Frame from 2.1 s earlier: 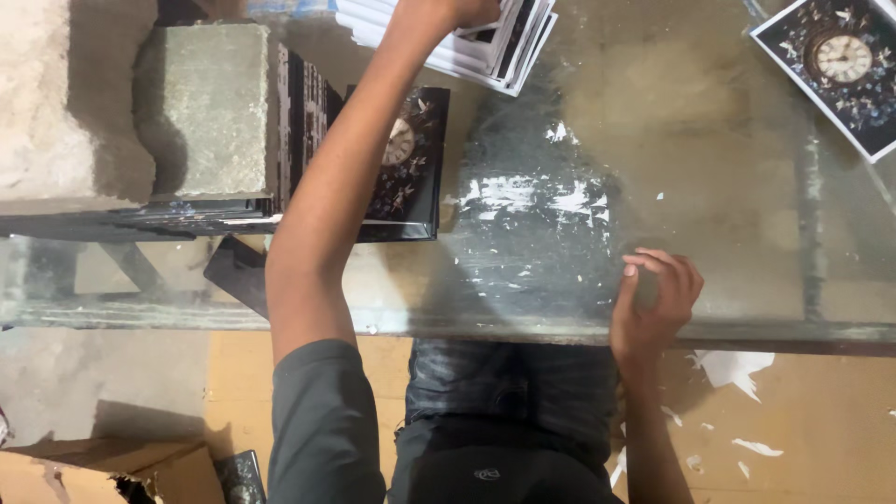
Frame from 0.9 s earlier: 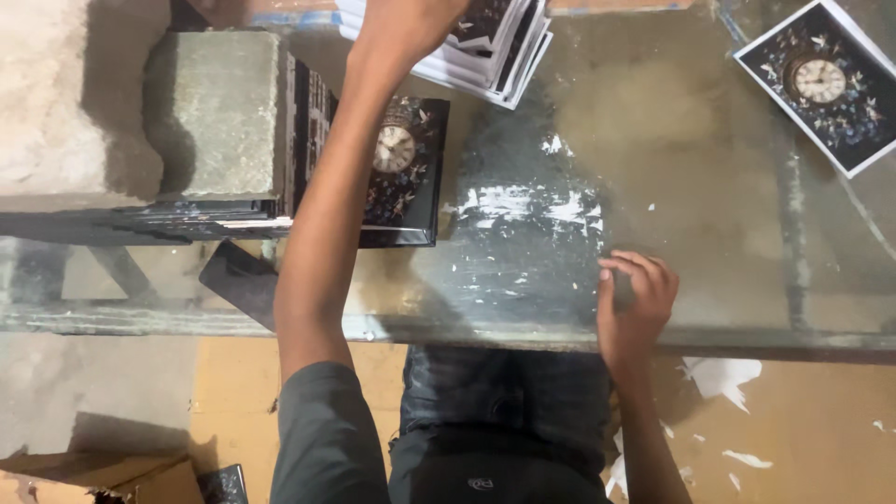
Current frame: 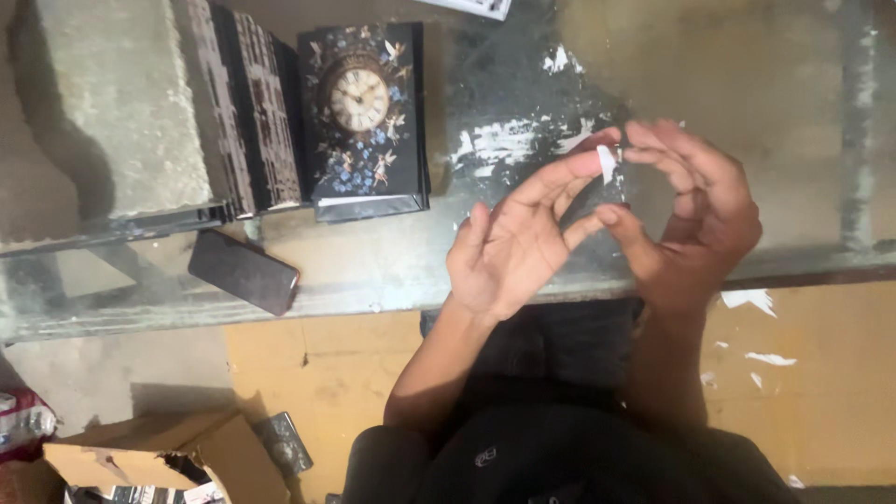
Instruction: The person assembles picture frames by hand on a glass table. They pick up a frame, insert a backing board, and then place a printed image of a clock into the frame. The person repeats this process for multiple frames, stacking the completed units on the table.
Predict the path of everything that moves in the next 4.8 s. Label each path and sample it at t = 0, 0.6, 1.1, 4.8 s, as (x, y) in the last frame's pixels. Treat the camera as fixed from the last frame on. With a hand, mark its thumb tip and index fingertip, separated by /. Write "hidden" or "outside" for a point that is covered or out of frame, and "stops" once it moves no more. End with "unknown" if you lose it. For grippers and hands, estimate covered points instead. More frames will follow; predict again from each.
small white paper scrap: (606, 162) (593, 209) (594, 208) (818, 278)
left hand: (471, 203)/(582, 174) (489, 226)/(574, 219) (500, 229)/(576, 213) unknown
right hand: (600, 205)/(665, 134) (572, 218)/(584, 186) (581, 204)/(601, 189) (833, 306)/(817, 269)

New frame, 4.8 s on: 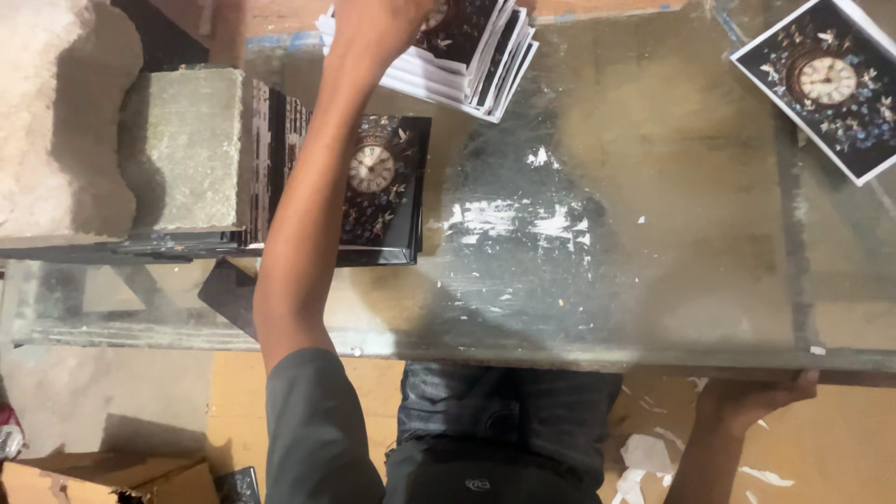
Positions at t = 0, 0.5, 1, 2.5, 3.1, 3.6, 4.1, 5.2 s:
clock-print cover with smudged backing board: hidden (559, 246) (532, 293) (547, 259) (550, 286) (549, 274) (550, 286) (574, 289)
right hand: (816, 378)/(805, 345) (594, 321)/(590, 262) (585, 289)/(581, 269) (548, 302)/(635, 255) (582, 271)/(576, 255) (557, 280)/(557, 248) (527, 326)/(597, 257) (646, 248)/(622, 267)

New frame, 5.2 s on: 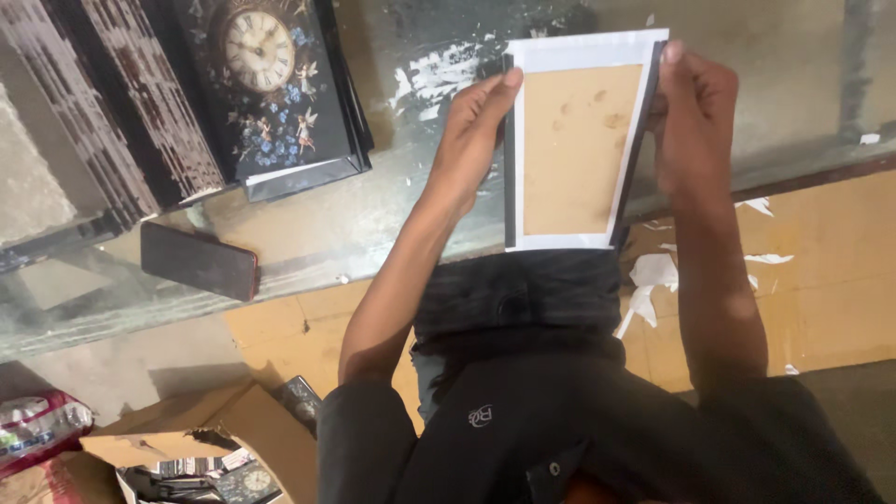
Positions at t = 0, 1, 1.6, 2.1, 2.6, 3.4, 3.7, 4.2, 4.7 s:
clock-print cover with smudged backing board: (577, 144) (553, 135) (540, 134) (540, 130) (533, 139) (560, 134) (556, 151) (545, 152) (536, 165)
left hand: (515, 78)/(545, 92) (516, 61)/(515, 19) (492, 7)/outside unknown
right hand: (672, 50)/(636, 89) (599, 55)/(605, 37) (553, 140)/(546, 64) (552, 135)/(618, 24) (520, 204)/(616, 64) (626, 112)/(628, 109) (678, 48)/(638, 94) (642, 67)/(627, 100) (611, 95)/(617, 89)

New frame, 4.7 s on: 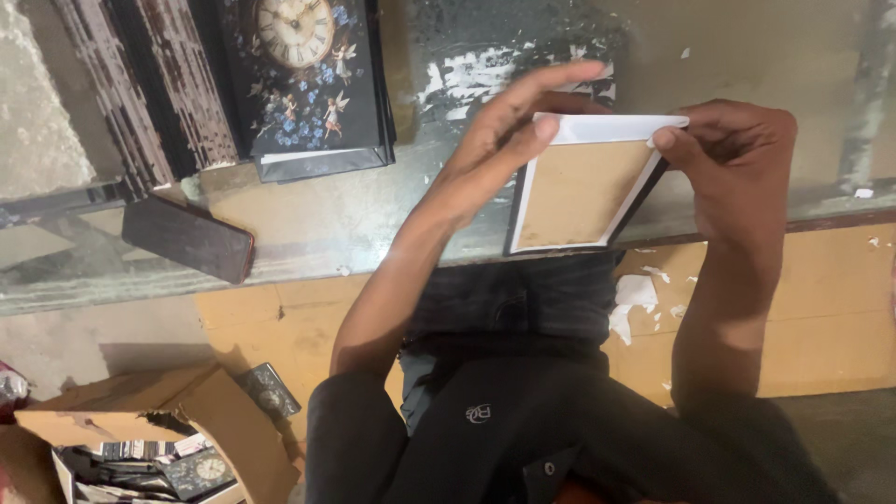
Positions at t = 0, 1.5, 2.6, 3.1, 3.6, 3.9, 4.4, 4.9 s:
clock-print cover with smudged backing board: (584, 185) (562, 168) (546, 176) (542, 196) (548, 175) (466, 106) (196, 10) (245, 39)
left hand: (549, 118)/(588, 90) (527, 126)/(533, 73) (569, 79)/(587, 61) unknown
right hand: (660, 131)/(665, 127) (612, 121)/(611, 108) (544, 169)/(569, 133) (555, 193)/(687, 112) (537, 223)/(649, 118) (602, 164)/(701, 107) (575, 124)/(626, 67) (598, 120)/(632, 79)

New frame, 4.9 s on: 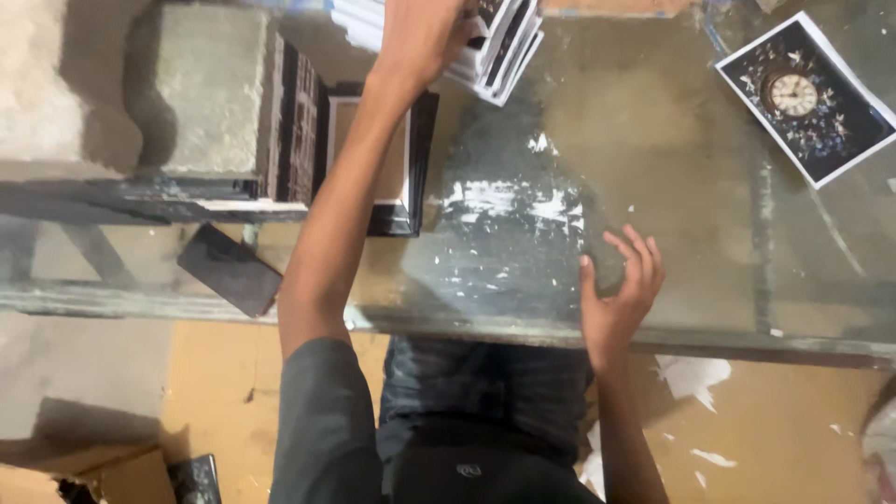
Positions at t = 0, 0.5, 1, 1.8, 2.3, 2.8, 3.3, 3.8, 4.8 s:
clock-print cover with tan backing board: (455, 14) (597, 60) (584, 212) (580, 219) (572, 222) (569, 220) (555, 230) (544, 227) (454, 272)
left hand: (473, 21)/(468, 10) (557, 78)/(552, 71) (591, 216)/(606, 214) (586, 241)/(599, 232) (621, 336)/(629, 254) (606, 294)/(603, 245) (602, 279)/(599, 256) (541, 262)/(539, 249) (353, 273)/(387, 249)
right hand: (584, 260)/(608, 237) (557, 271)/(595, 224) (579, 259)/(633, 222) (603, 238)/(625, 220) (617, 276)/(656, 262) (645, 267)/(641, 275) (632, 276)/(623, 281) (671, 280)/(653, 291) (584, 119)/(555, 102)

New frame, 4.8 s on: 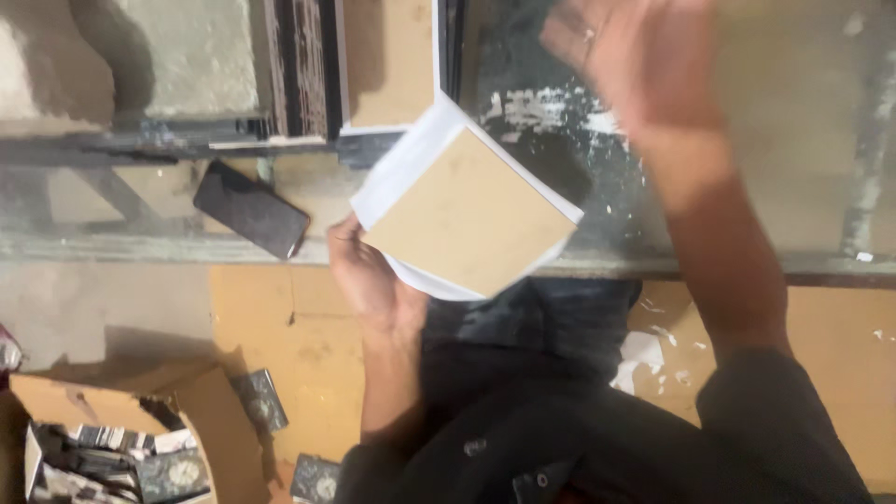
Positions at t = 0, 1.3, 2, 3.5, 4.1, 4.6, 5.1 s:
clock-print cover with tan backing board: (465, 207) (596, 205) (587, 196) (645, 187) (619, 200) (585, 204) (606, 192)
right hand: outside (662, 191)/(653, 191) (605, 210)/(688, 151) (674, 224)/(692, 204) (672, 216)/(680, 188) (605, 218)/(641, 172) (575, 241)/(679, 165)

